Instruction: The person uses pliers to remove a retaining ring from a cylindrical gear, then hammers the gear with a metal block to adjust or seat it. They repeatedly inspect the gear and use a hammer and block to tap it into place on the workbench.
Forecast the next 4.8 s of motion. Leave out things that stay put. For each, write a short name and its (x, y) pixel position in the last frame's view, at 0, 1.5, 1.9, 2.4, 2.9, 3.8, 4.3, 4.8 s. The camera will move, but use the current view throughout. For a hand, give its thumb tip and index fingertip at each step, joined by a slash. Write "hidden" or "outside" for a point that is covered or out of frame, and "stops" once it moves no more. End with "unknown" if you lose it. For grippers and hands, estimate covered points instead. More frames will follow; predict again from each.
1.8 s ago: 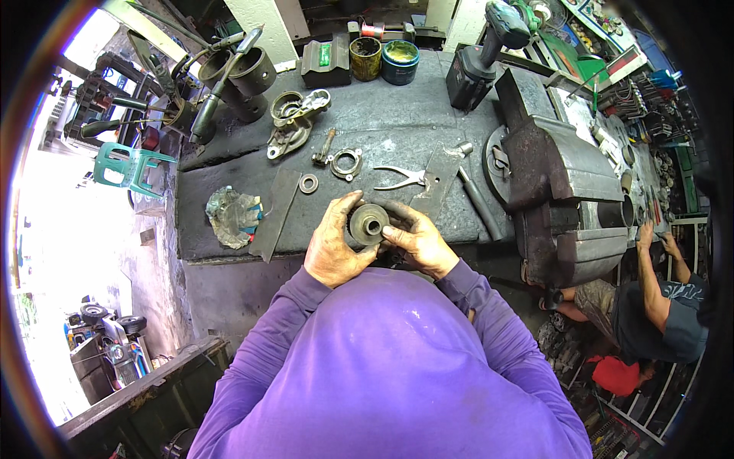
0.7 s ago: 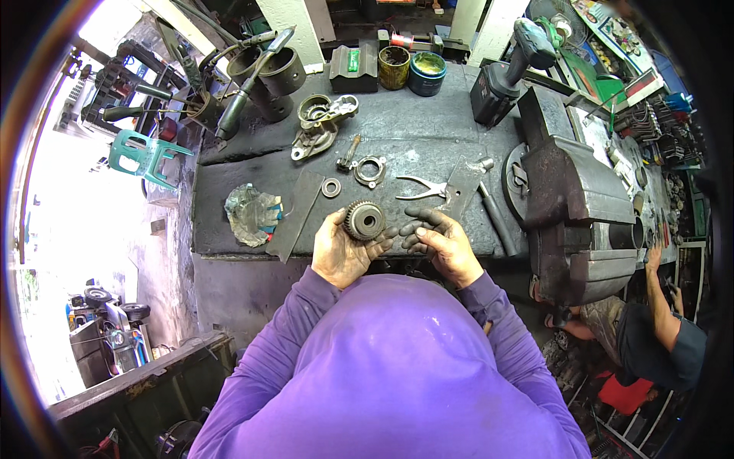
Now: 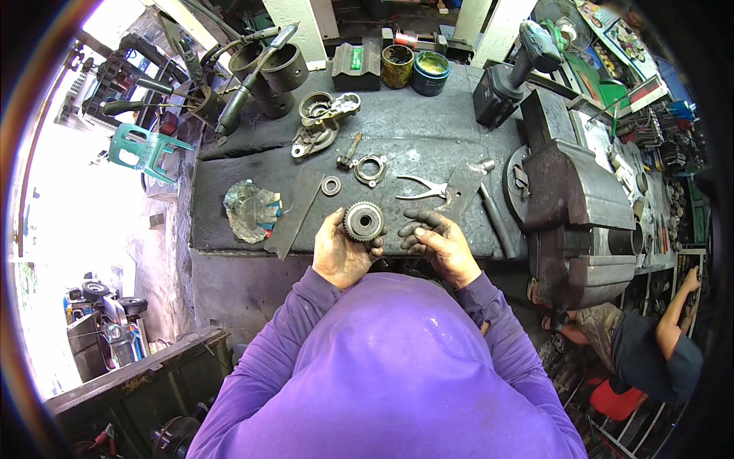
cylindrical toothed metal gear: (364, 221) (329, 251) (352, 275) (413, 332) (404, 330) (394, 308) (424, 335) (485, 387)
left hand: (338, 208)/(371, 211) (312, 232)/(348, 245) (343, 252)/(375, 279) (391, 319)/(427, 324) (380, 335)/(415, 309) (381, 291)/(418, 312) (414, 318)/(443, 337) (477, 377)/(491, 385)
right hand: (417, 231)/(406, 213) (391, 281)/(387, 265) (417, 291)/(410, 274) (463, 325)/(454, 313) (463, 326)/(455, 316) (464, 363)/(463, 356) (473, 365)/(473, 359) (518, 378)/(518, 374)

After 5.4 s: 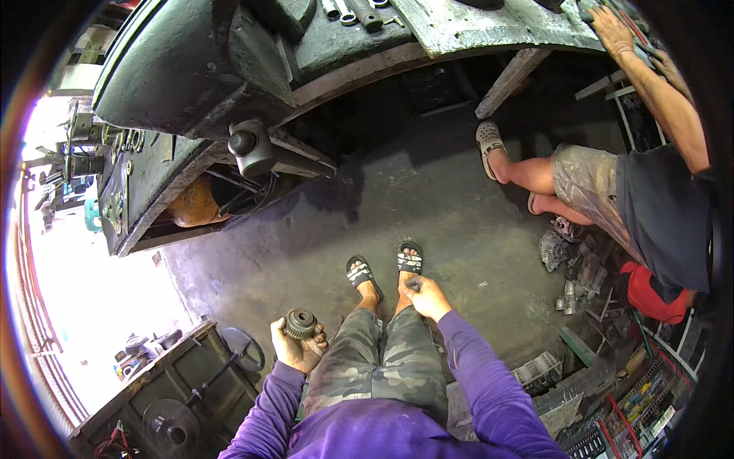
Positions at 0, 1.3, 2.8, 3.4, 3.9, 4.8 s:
cylindrical toothed metal gear: (300, 325) (375, 347) (343, 374) outside outside (171, 327)
rusty metal pipe sleeve: hidden hidden (386, 280) (372, 387) (268, 355) (313, 248)
left hand: (281, 316)/(312, 317) (364, 357)/(373, 340) (354, 374)/(333, 369) outside outside/(279, 450) (161, 333)/(166, 310)
right hand: (405, 290)/(407, 283) (357, 147)/(357, 131) (381, 247)/(374, 262) (363, 355)/(358, 364) (274, 348)/(281, 336) (317, 268)/(324, 257)

